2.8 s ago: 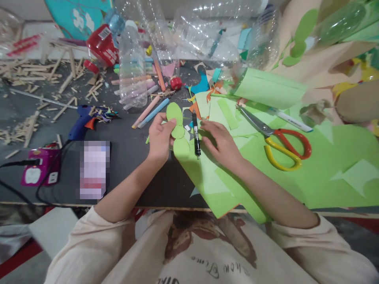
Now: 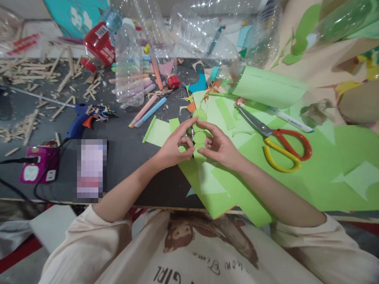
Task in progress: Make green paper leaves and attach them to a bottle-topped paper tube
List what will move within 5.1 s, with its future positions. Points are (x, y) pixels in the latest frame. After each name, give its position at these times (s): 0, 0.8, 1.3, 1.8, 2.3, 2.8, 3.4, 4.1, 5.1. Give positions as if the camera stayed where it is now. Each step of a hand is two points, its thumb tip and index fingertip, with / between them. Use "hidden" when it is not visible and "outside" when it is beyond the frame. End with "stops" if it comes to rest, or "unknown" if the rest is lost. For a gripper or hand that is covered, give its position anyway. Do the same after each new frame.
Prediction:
blue hot glue gun: (83, 117) (83, 117) (83, 117) (109, 112) (134, 107) (156, 120) (162, 121) (162, 121) (165, 124)
left hand: (196, 151)/(201, 117) (190, 145)/(194, 114) (93, 106)/(84, 99) unknown
right hand: (196, 150)/(192, 124) (194, 153)/(192, 119) (194, 152)/(190, 120) (195, 151)/(193, 116) (195, 151)/(193, 115) (194, 151)/(191, 116) (194, 151)/(192, 115) (195, 146)/(197, 111) (195, 146)/(200, 108)

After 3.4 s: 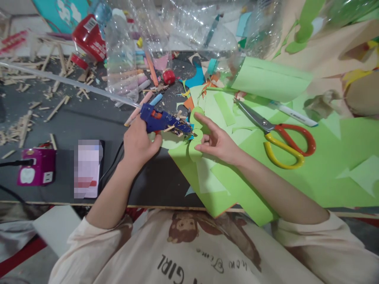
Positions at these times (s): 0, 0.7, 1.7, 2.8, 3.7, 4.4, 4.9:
blue hot glue gun: (159, 119) (158, 119) (162, 122) (160, 120) (165, 128) (155, 121) (47, 109)
left hand: (157, 134)/(147, 116) (156, 132)/(145, 116) (156, 135)/(151, 120) (153, 133)/(148, 119) (155, 138)/(153, 125) (151, 132)/(147, 117) (69, 128)/(53, 114)
right hand: (192, 149)/(189, 112) (193, 144)/(194, 108) (193, 144)/(198, 104) (191, 149)/(191, 110) (192, 147)/(193, 110) (193, 148)/(193, 109) (196, 145)/(200, 102)

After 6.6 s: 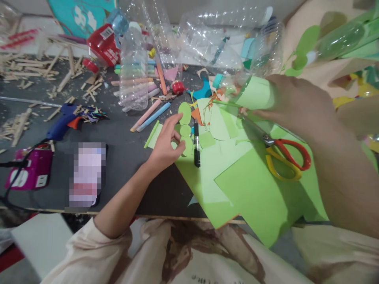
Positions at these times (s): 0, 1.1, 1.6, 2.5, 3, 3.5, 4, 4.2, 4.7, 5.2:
green paper two-leaf cutout: (185, 130) (191, 132) (197, 114) (188, 135) (188, 134) (188, 134) (190, 131) (190, 132) hidden hidden
plastic bottle wrapped in light green paper: (253, 92) (230, 153) (236, 149) (228, 150) (225, 152) (226, 150) (228, 147) (228, 147) (225, 151) (225, 153)
left hand: (182, 140)/(184, 115) (193, 152)/(199, 125) (177, 137)/(190, 122) (182, 144)/(190, 119) (191, 141)/(190, 128) (181, 136)/(189, 127) (181, 134)/(191, 130) (183, 135)/(193, 131) (187, 140)/(193, 120) (186, 141)/(196, 123)
right hand: (248, 113)/(266, 84) (236, 167)/(235, 145) (237, 163)/(242, 141) (230, 163)/(235, 141) (226, 164)/(234, 140) (229, 162)/(237, 139) (228, 159)/(238, 139) (227, 159)/(238, 139) (227, 163)/(237, 140) (227, 165)/(236, 143)

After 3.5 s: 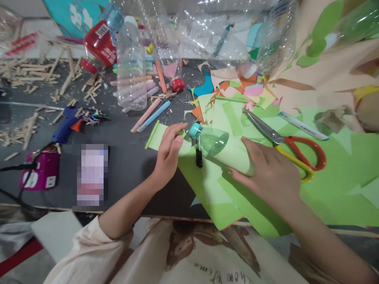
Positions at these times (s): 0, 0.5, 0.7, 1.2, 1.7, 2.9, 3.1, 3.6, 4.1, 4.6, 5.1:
plastic bottle wrapped in light green paper: (230, 150) (232, 147) (231, 147) (228, 151) (228, 154) (220, 162) (221, 163) (223, 157) (222, 159) (233, 146) (232, 156)
left hand: (181, 136)/(189, 127) (181, 134)/(192, 129) (183, 136)/(194, 130) (187, 141)/(194, 119) (186, 142)/(197, 122) (176, 129)/(198, 117) (173, 128)/(199, 118) (170, 135)/(198, 114) (185, 145)/(193, 113) (191, 145)/(181, 112) (186, 144)/(173, 103)
right hand: (232, 162)/(242, 138) (232, 160)/(243, 138) (231, 160)/(242, 138) (231, 163)/(241, 140) (231, 166)/(240, 143) (228, 172)/(229, 152) (227, 173)/(230, 153) (228, 170)/(233, 147) (228, 170)/(230, 149) (232, 163)/(238, 136) (224, 167)/(216, 142)

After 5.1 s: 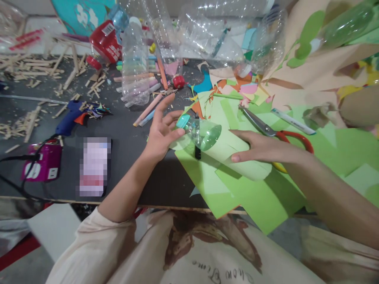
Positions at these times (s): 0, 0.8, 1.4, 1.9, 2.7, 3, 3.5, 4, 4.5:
green paper two-leaf cutout: hidden (182, 110) (173, 116) (191, 136) (210, 151) (208, 150) (211, 150) (210, 156) (208, 155)
plastic bottle wrapped in light green paper: (228, 146) (226, 125) (235, 91) (239, 91) (231, 88) (227, 90) (211, 85) (217, 88) (218, 88)
left hand: (186, 133)/(174, 96) (185, 130)/(177, 110) (186, 128)/(167, 99) (202, 145)/(186, 115) (209, 157)/(196, 115) (207, 150)/(204, 141) (207, 149)/(201, 147) (207, 155)/(205, 152) (204, 155)/(203, 152)
right hand: (221, 157)/(213, 136) (232, 133)/(231, 109) (228, 103)/(267, 57) (213, 109)/(217, 84) (242, 93)/(210, 94) (236, 91)/(208, 93) (225, 100)/(206, 101) (230, 94)/(202, 103) (231, 96)/(200, 103)

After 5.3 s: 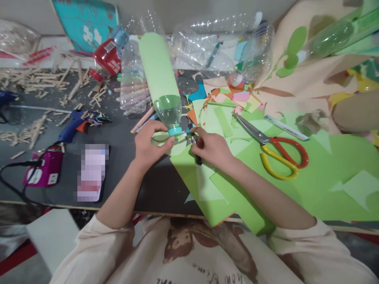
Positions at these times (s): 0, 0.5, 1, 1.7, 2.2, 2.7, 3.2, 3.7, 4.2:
green paper two-leaf cutout: (172, 136) (196, 153) (195, 148) (196, 147) (192, 149) (192, 147) (200, 137) stops
plastic bottle wrapped in light green paper: (160, 79) (192, 103) (190, 103) (198, 102) (199, 103) (199, 101) (195, 94) stops
black marker pen: (195, 146) (237, 141) (234, 137) stops
small rounded green paper piece: (175, 131) (175, 131) (175, 131) (175, 131) (175, 131) (171, 125) (185, 145) (195, 148) (198, 150)
left hand: (174, 136)/(166, 132) (190, 152)/(190, 149) (190, 148)/(190, 144) (194, 147)/(190, 149) (175, 133)/(174, 127) (166, 125)/(163, 126) (184, 135)/(180, 136) (193, 145)/(194, 141) (193, 148)/(196, 142)
right hand: (194, 146)/(188, 134) (237, 143)/(226, 135) (205, 150)/(205, 143) (197, 149)/(202, 147) (198, 149)/(200, 148) (197, 148)/(199, 145) (203, 146)/(203, 142) (198, 149)/(202, 152) (197, 153)/(203, 156)

